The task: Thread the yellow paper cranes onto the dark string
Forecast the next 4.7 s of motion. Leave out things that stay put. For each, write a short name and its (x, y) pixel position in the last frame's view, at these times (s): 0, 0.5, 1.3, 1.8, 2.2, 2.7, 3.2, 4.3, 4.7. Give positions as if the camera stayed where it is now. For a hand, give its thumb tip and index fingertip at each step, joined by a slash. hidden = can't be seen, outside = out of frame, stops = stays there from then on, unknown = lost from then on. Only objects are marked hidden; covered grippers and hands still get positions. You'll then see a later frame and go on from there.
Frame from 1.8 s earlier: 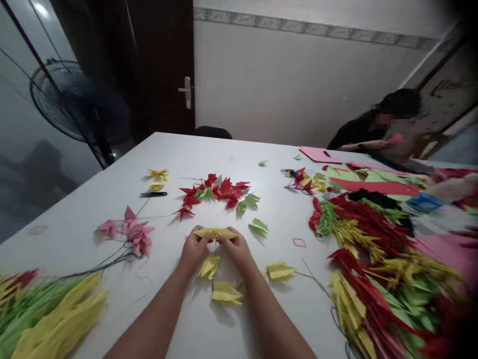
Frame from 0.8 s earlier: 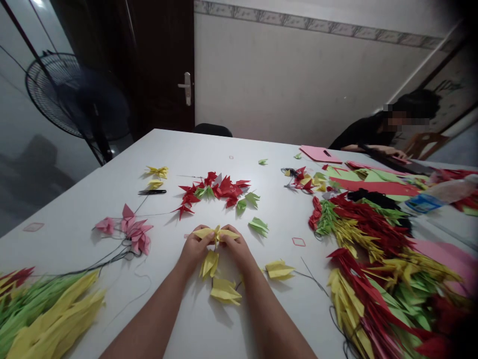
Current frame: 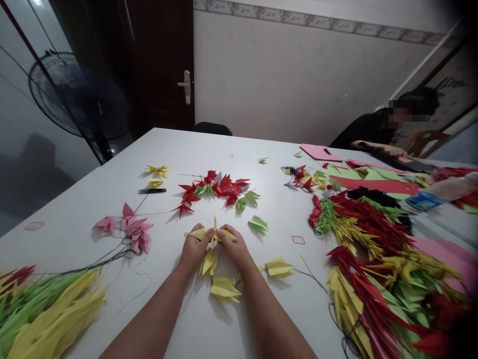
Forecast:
yellow paper crane: (214, 233) (216, 231) (216, 232) (211, 233) (200, 226) (198, 224) (199, 223) stops
yellow paper crane: (209, 262) (209, 262) (209, 262) (209, 262) (209, 262) (200, 263) (219, 234) (219, 235) (212, 232)
dark string: (211, 278) (211, 278) (211, 278) (211, 278) (205, 245) (204, 243) (208, 237) (232, 277) (230, 270)
left hand: (214, 230)/(206, 239) (216, 233)/(210, 234) (218, 234)/(211, 235) (214, 230)/(208, 239) (202, 224)/(198, 231) (199, 222)/(196, 227) (200, 224)/(197, 225) (217, 239)/(210, 236) (210, 229)/(210, 236)
right hand: (217, 230)/(219, 238) (218, 233)/(220, 239) (219, 229)/(222, 241) (218, 228)/(222, 241) (214, 248)/(219, 245) (210, 259)/(204, 259) (219, 237)/(220, 237) (216, 239)/(223, 239) (215, 232)/(218, 237)

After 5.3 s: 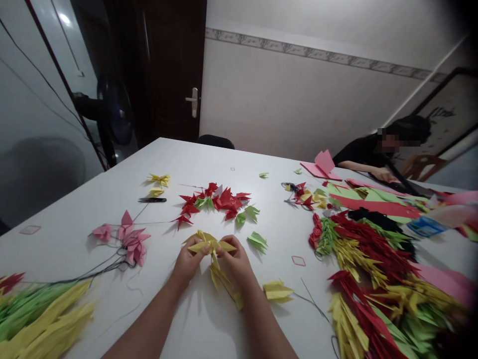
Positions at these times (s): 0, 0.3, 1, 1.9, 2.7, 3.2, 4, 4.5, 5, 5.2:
yellow paper crane: (203, 237) (203, 237) (203, 237) (203, 237) (203, 237) (203, 237) (216, 238) (207, 227) stops
left hand: (210, 243)/(205, 251) (211, 245)/(206, 251) (209, 243)/(205, 249) (213, 248)/(209, 249) (213, 249)/(208, 256) (202, 241)/(200, 246) (195, 238)/(207, 237) (197, 240)/(201, 228) (202, 243)/(198, 227) (202, 244)/(199, 228)

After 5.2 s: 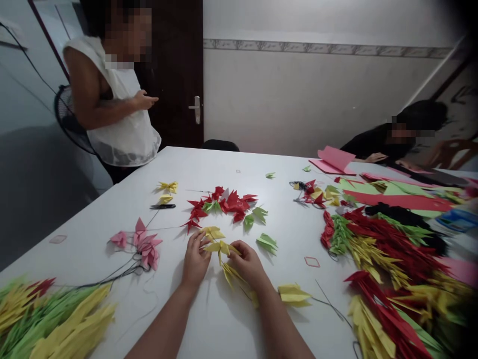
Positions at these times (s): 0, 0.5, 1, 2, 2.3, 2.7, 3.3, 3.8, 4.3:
yellow paper crane: (211, 232) (213, 232) (213, 232) (213, 232) (213, 232) (213, 232) (213, 232) (217, 242) (218, 244)
left hand: (210, 247)/(207, 232) (210, 247)/(207, 234) (219, 254)/(218, 240) (211, 253)/(210, 244) (216, 249)/(215, 245) (213, 247)/(208, 255) (212, 247)/(206, 256) (222, 256)/(214, 239) (212, 250)/(216, 244)
right hand: (227, 251)/(229, 252) (228, 248)/(226, 249) (232, 245)/(233, 247) (228, 248)/(231, 249) (229, 247)/(231, 247) (220, 260)/(232, 230) (222, 261)/(224, 244) (232, 245)/(233, 249) (233, 244)/(234, 248)

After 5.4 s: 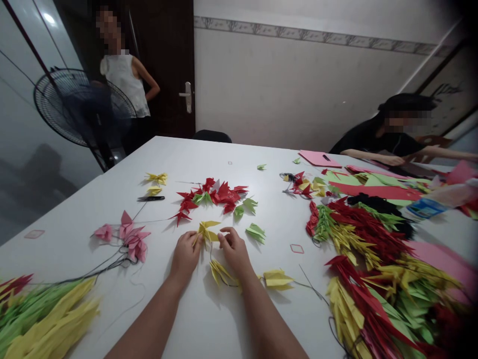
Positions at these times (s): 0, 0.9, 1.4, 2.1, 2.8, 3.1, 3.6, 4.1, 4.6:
yellow paper crane: (207, 227) (206, 225) (206, 225) (208, 226) (200, 224) (197, 222) (199, 227) stops
yellow paper crane: (208, 236) (207, 234) (209, 235) (210, 235) (202, 233) (199, 231) (201, 230) (198, 232) (201, 240)
yellow paper crane: (219, 272) (219, 272) (219, 272) (219, 272) (219, 272) (229, 283) (228, 274) (225, 276) (224, 276)
dark string: (211, 253) (208, 250) (208, 254) (207, 257) (207, 257) (206, 253) (204, 255) (210, 259) (208, 266)
left hand: (202, 236)/(204, 237) (201, 234)/(204, 237) (201, 235)/(204, 235) (206, 240)/(204, 234) (193, 235)/(195, 231) (188, 233)/(191, 223) (195, 237)/(197, 233) (205, 244)/(201, 255) (207, 243)/(205, 251)
right hand: (219, 235)/(219, 237) (210, 253)/(207, 254) (208, 253)/(211, 262) (222, 236)/(220, 239) (211, 249)/(215, 247) (205, 277)/(208, 262) (214, 261)/(211, 262) (222, 282)/(218, 260) (223, 289)/(219, 270)

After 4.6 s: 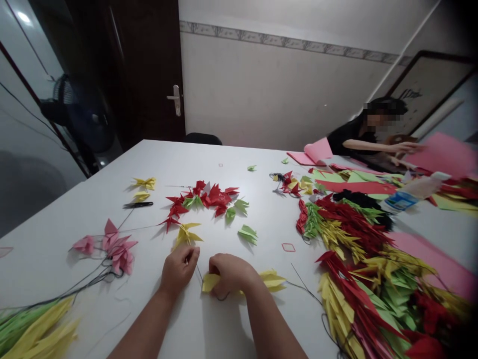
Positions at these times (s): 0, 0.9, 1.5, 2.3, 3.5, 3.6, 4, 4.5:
yellow paper crane: (212, 283) (212, 265) (205, 254) (201, 251) (201, 256) stops
dark string: (199, 272) (223, 276) (221, 268) (200, 289) stops
left hand: (197, 248)/(196, 257) (212, 263)/(211, 248) (198, 250)/(195, 255) (200, 249)/(198, 252) (202, 249)/(197, 251) (203, 249)/(197, 251) (201, 247)/(193, 255) (200, 247)/(193, 255)
right hand: (215, 295)/(212, 275) (207, 256)/(204, 256) (212, 266)/(206, 239) (208, 259)/(212, 248) (207, 250)/(211, 249) stops

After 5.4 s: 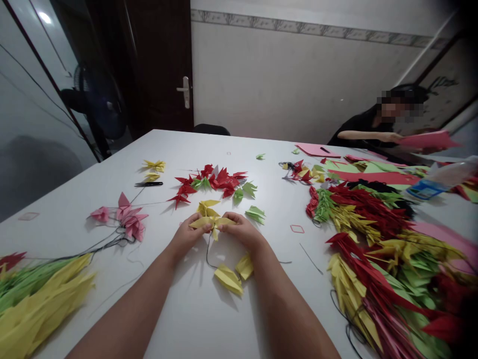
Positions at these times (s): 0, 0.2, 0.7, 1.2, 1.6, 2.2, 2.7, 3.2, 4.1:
yellow paper crane: (212, 223) (212, 223) (210, 222) (211, 222) (212, 219) (210, 218) (208, 214) (206, 211) (209, 217)
yellow paper crane: (244, 266) (244, 266) (244, 266) (244, 266) (244, 266) (244, 266) (244, 266) (244, 266) (257, 273)
dark string: (208, 254) (208, 254) (208, 254) (208, 254) (207, 253) (206, 245) (207, 246) (211, 242) (209, 261)
left hand: (211, 224)/(209, 222) (211, 224)/(208, 224) (210, 222)/(208, 221) (210, 222)/(204, 225) (208, 220)/(205, 224) (204, 222)/(202, 224) (202, 219)/(199, 224) (199, 216)/(194, 221) (202, 219)/(196, 218)
right hand: (218, 227)/(223, 226) (218, 226)/(222, 226) (216, 227)/(218, 229) (217, 224)/(219, 225) (237, 205)/(240, 209) (210, 259)/(213, 258) (216, 251)/(218, 255) (219, 259)/(219, 265) (252, 269)/(242, 253)

